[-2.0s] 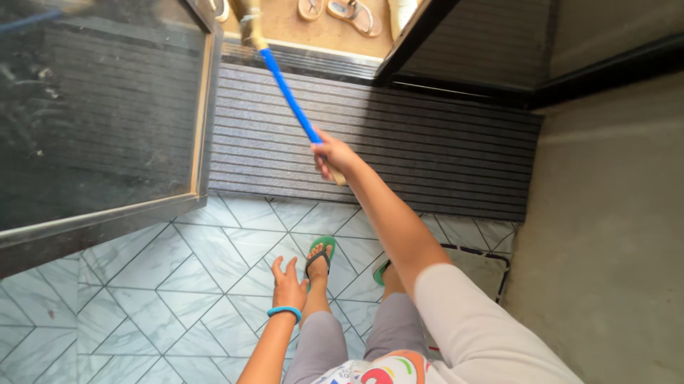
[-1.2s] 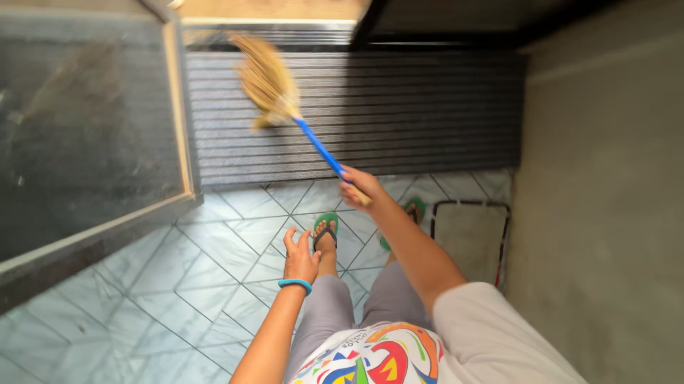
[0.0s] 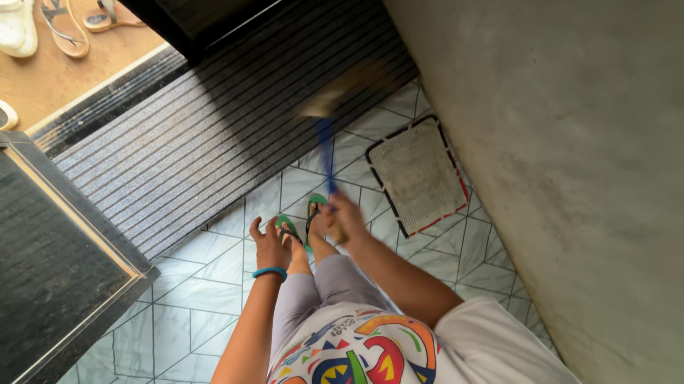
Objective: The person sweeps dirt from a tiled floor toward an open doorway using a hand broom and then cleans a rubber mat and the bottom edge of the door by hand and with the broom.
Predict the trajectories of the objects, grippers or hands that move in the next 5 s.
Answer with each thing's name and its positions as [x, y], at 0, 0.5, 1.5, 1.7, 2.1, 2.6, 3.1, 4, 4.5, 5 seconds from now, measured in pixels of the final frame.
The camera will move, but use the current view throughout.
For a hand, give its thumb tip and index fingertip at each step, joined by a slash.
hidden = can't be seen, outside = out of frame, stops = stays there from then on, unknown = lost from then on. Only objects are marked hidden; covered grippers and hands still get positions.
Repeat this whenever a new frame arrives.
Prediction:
grass broom with blue handle: [324, 126] [399, 101] [34, 168] [4, 153] [17, 140] [2, 128] [4, 128] [7, 142] stops
black-framed glass door with long bar handle: [208, 21] [208, 21] [208, 21] [208, 21] [208, 21] outside outside outside outside outside
left hand: [289, 237]/[276, 216] [286, 228]/[272, 207] [24, 183]/[12, 184] outside [59, 112]/[59, 124] [32, 85]/[38, 100] [29, 90]/[36, 105] [33, 109]/[37, 122] [31, 118]/[37, 130] [27, 115]/[33, 127]
right hand: [334, 192]/[332, 190] [387, 114]/[389, 121] [169, 151]/[170, 150] [177, 102]/[175, 98] [164, 62]/[158, 48] [149, 32]/[151, 30] [144, 30]/[145, 27] [138, 18]/[136, 15] [135, 11]/[134, 16] [133, 9]/[135, 7]

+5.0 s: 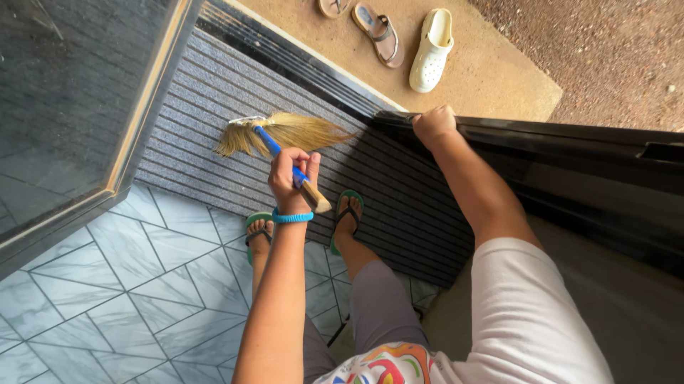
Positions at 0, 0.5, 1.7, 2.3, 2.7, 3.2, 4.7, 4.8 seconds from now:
grass broom with blue handle: [267, 139] [263, 144] [265, 156] [273, 147] [278, 143] [277, 141] outside outside
black-framed glass door with long bar handle: [550, 160] [552, 163] [550, 161] [545, 158] [545, 158] [548, 132] hidden hidden
left hand: [317, 152]/[304, 158] [306, 154]/[294, 160] [308, 169]/[295, 175] [321, 158]/[307, 163] [326, 158]/[311, 164] [322, 153]/[308, 160] outside outside
right hand: [426, 127]/[425, 122] [427, 133]/[424, 118] [429, 136]/[431, 122] [399, 138]/[398, 105] [373, 160]/[375, 134] [443, 120]/[449, 100] unknown

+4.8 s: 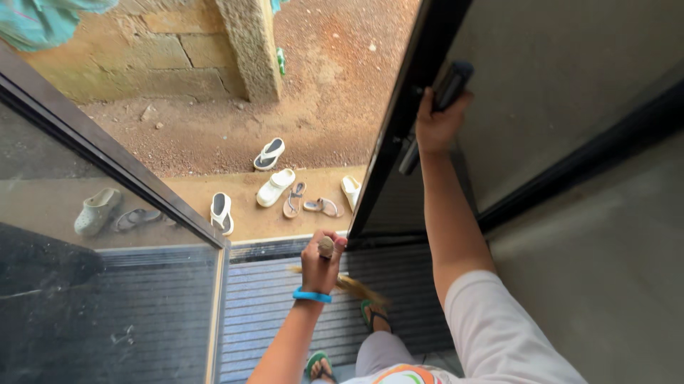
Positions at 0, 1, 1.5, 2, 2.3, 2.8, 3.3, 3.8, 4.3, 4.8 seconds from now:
grass broom with blue handle: [344, 281] outside [553, 335] [599, 342] [613, 355] outside outside outside [580, 353] outside
black-framed glass door with long bar handle: [444, 112] [483, 252] [673, 317] [666, 321] [663, 312] [584, 315] stops
left hand: [346, 237]/[337, 241] [404, 314]/[391, 310] [676, 378]/[677, 340] outside outside outside outside outside outside outside
right hand: [429, 93]/[455, 90] [535, 234]/[533, 219] outside outside outside outside outside outside outside outside

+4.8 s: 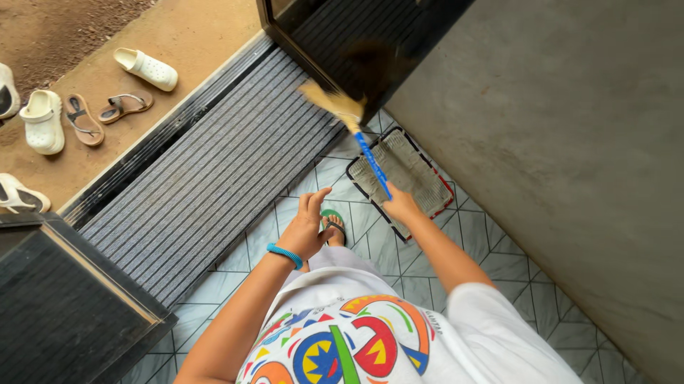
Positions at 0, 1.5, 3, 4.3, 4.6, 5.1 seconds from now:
grass broom with blue handle: [357, 133] [307, 45] [341, 83] [329, 100] [296, 71] [274, 84]
left hand: [332, 232]/[328, 190] [331, 203]/[310, 170] [339, 216]/[325, 187] [335, 195]/[324, 172] [334, 196]/[327, 174] [322, 187]/[312, 168]
right hand: [388, 203]/[390, 180] [303, 86]/[301, 92] [327, 124]/[327, 133] [304, 104]/[305, 109] [306, 120]/[306, 127] [279, 144]/[279, 141]

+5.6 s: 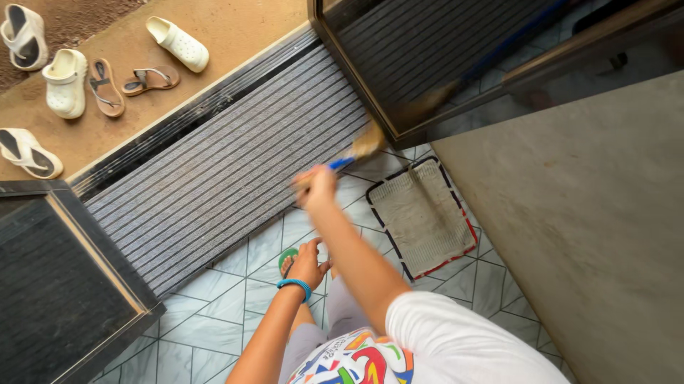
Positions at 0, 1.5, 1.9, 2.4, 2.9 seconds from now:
grass broom with blue handle: [351, 159] [364, 204] [450, 235] [428, 224] [369, 252]
left hand: [328, 264]/[318, 240] [348, 289]/[342, 268] [346, 313]/[345, 287] [320, 350]/[324, 322] [324, 343]/[324, 326]
right hand: [313, 168]/[313, 173] [337, 257]/[340, 255] [396, 303]/[408, 288] outside/[442, 364] [350, 359]/[362, 331]

